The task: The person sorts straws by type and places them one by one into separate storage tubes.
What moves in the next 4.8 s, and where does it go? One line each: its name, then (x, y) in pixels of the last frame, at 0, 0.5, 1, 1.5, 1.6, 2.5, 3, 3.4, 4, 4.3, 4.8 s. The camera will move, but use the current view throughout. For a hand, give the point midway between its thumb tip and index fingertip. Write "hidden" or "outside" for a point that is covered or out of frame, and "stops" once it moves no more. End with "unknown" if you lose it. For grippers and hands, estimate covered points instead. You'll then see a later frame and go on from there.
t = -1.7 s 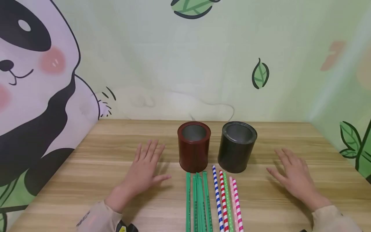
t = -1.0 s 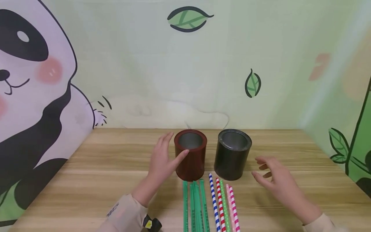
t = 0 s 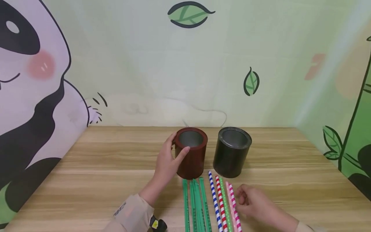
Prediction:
magenta and white striped straw: (235, 208) (237, 208) (239, 208) (244, 195) (245, 187) (213, 107) (197, 126) (194, 132) (199, 144) stops
right hand: (229, 196) (227, 195) (226, 194) (229, 172) (229, 160) (211, 95) (194, 115) (190, 124) (197, 118) (206, 120) (214, 146)

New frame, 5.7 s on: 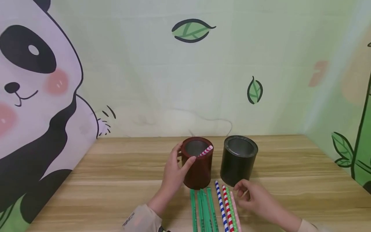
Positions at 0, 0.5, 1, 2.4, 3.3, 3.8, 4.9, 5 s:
light pink dotted straw: (236, 211) (236, 211) (236, 214) (244, 212) (252, 197) (253, 157) (214, 113) (211, 117)
right hand: (230, 191) (230, 200) (228, 199) (231, 195) (233, 168) (235, 130) (211, 99) (207, 102)

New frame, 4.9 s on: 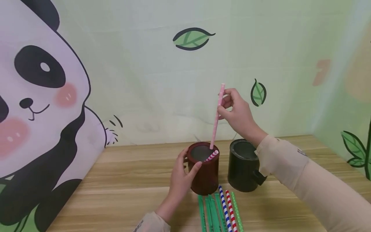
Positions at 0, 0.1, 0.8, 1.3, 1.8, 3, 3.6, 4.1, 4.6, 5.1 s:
light pink dotted straw: (217, 117) (214, 121) (207, 139) (207, 143) stops
right hand: (214, 103) (211, 107) (202, 129) (203, 136) (202, 137) (228, 139) (228, 163) (229, 181) (230, 195) (230, 202)

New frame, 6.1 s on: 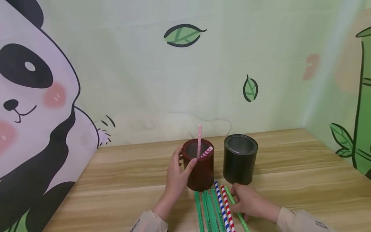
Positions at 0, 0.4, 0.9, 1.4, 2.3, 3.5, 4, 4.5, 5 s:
green dotted straw: (237, 209) (242, 208) (244, 201) (249, 189) (239, 139) (212, 118) (207, 129) (207, 134) (204, 141)
right hand: (225, 197) (229, 194) (230, 181) (231, 162) (228, 118) (209, 104) (203, 119) (203, 129) (201, 132)

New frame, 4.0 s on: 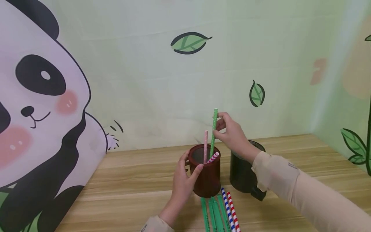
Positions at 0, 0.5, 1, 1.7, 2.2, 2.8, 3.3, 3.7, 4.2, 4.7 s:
green dotted straw: (213, 133) (213, 139) (211, 146) (217, 149) stops
right hand: (209, 124) (209, 134) (207, 137) (212, 133) (224, 134) (230, 148) (228, 163) (228, 174) (227, 188) (227, 198)

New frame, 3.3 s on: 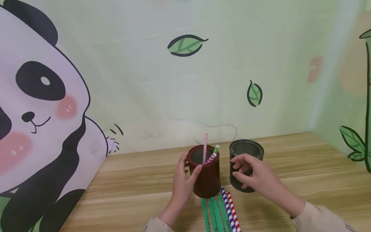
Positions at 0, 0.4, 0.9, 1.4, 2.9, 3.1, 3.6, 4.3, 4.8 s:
red and white striped straw: (234, 212) (234, 212) (234, 212) (234, 212) (236, 216) (237, 215) (238, 213) (244, 202) (250, 188)
right hand: (226, 163) (226, 174) (226, 188) (226, 198) (224, 204) (224, 203) (226, 200) (229, 182) (232, 162)

